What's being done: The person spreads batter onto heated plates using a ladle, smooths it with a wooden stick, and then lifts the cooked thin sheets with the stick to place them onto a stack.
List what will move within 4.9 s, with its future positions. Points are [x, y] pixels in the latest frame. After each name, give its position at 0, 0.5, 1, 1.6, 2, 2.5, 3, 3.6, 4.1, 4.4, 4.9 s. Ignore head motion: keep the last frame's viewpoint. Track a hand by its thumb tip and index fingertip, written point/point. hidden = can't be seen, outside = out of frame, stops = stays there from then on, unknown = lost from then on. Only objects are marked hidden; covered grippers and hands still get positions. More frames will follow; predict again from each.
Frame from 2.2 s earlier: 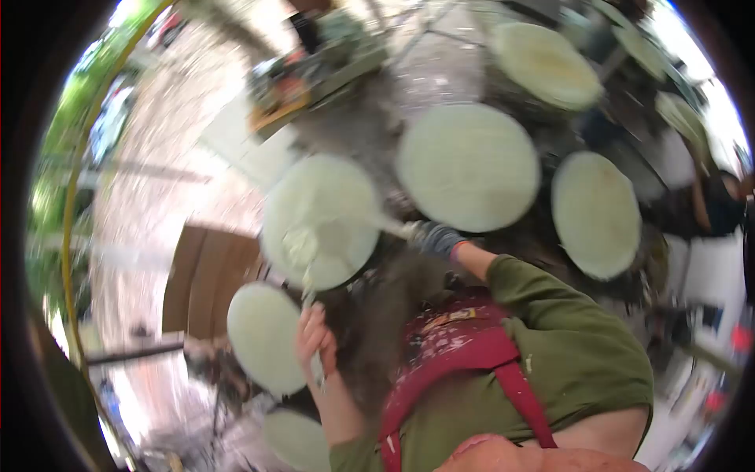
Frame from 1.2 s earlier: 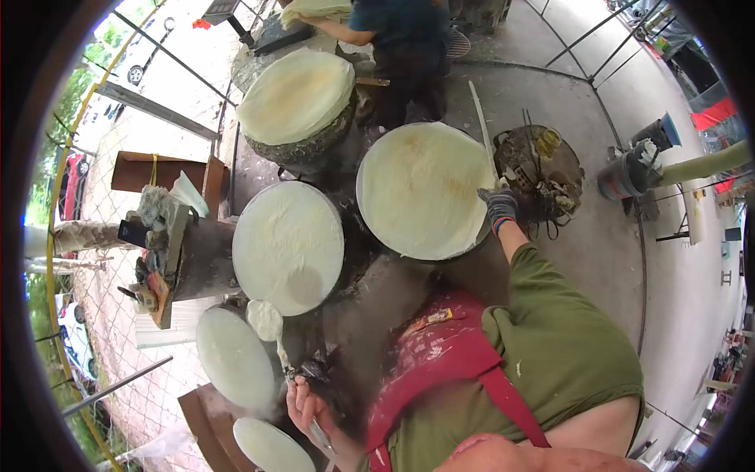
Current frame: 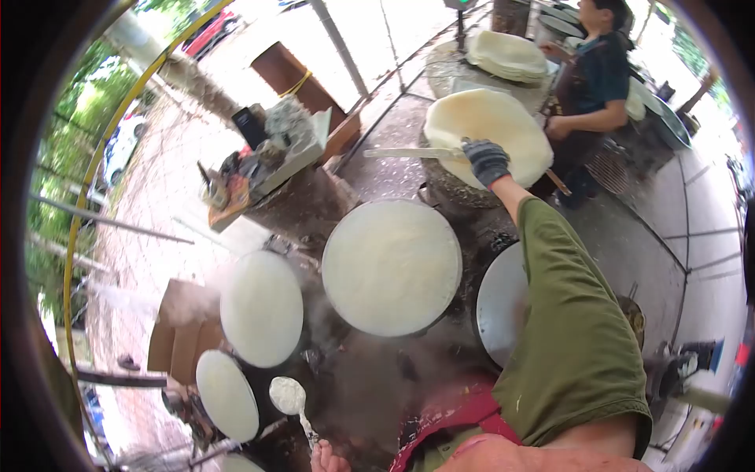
metal ladle: [302, 419] outside outside outside outside hidden outside [574, 315] [491, 304] [468, 323] [462, 343]
flat wooden spreading stick: [415, 152] [367, 228] outside outside outside outside [519, 415] [580, 304] [572, 283] [564, 291] [548, 268]
thin round cooked sheet: [487, 135] [481, 150] [481, 150] [481, 150] [481, 150] [481, 150] hidden hidden hidden hidden hidden
left hand: [308, 444]/[316, 439] outside outside outside outside unknown
right hand: [472, 148]/[469, 143] [439, 261]/[432, 245] outside outside outside outside [554, 440]/[552, 433] [588, 342]/[589, 335] [566, 330]/[564, 328] [574, 320]/[574, 318] [568, 301]/[563, 300]

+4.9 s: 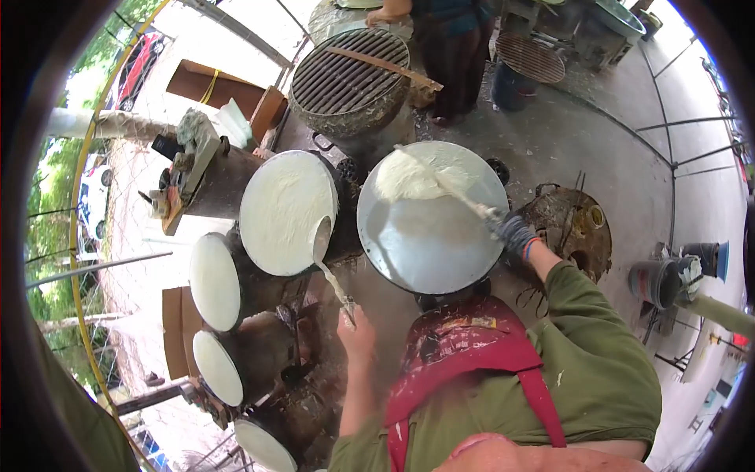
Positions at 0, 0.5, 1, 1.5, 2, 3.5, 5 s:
metal ladle: [332, 277] [347, 291] [355, 307] [368, 259] [415, 319] [402, 346] [436, 247]
flat wooden spreading stick: [446, 183] [426, 213] [436, 205] [455, 186] [484, 246] [482, 258] [477, 262]
left hand: [359, 308]/[362, 309] [373, 317]/[378, 321] [376, 329]/[378, 336] [378, 288]/[371, 292] [409, 352]/[402, 351] [418, 370]/[423, 371] [441, 250]/[445, 259]
right hand: [479, 218]/[477, 217] [480, 225]/[475, 219] [480, 209]/[475, 196] [497, 206]/[495, 198] [503, 288]/[494, 283] [505, 282]/[507, 274] [494, 291]/[492, 296]

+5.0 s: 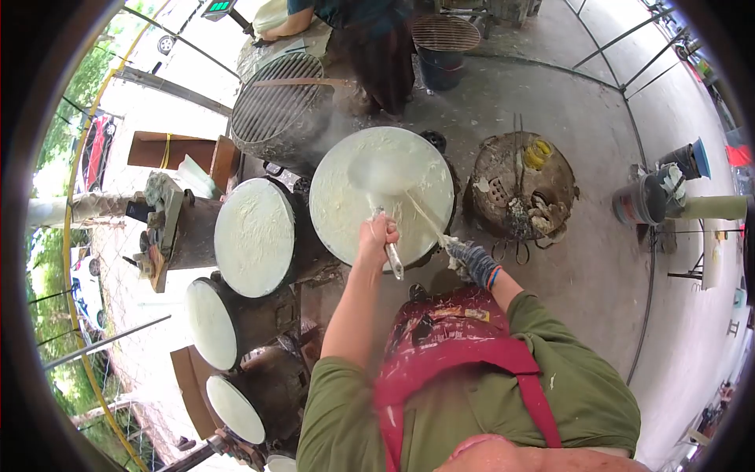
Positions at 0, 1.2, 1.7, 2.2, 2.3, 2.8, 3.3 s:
metal ladle: [377, 212] [261, 427] outside outside outside outside outside
flat wooden spreading stick: [427, 218] [341, 290] [267, 448] outside outside outside outside
thin round cooked sheet: [281, 464] [281, 464] [281, 464] outside outside outside outside
left hand: [383, 213]/[389, 220] [272, 435]/[277, 431] outside outside outside outside outside
right hand: [453, 240]/[454, 246] [391, 312]/[389, 298] [270, 432]/[265, 425] outside/[262, 467] outside/[264, 470] outside outside

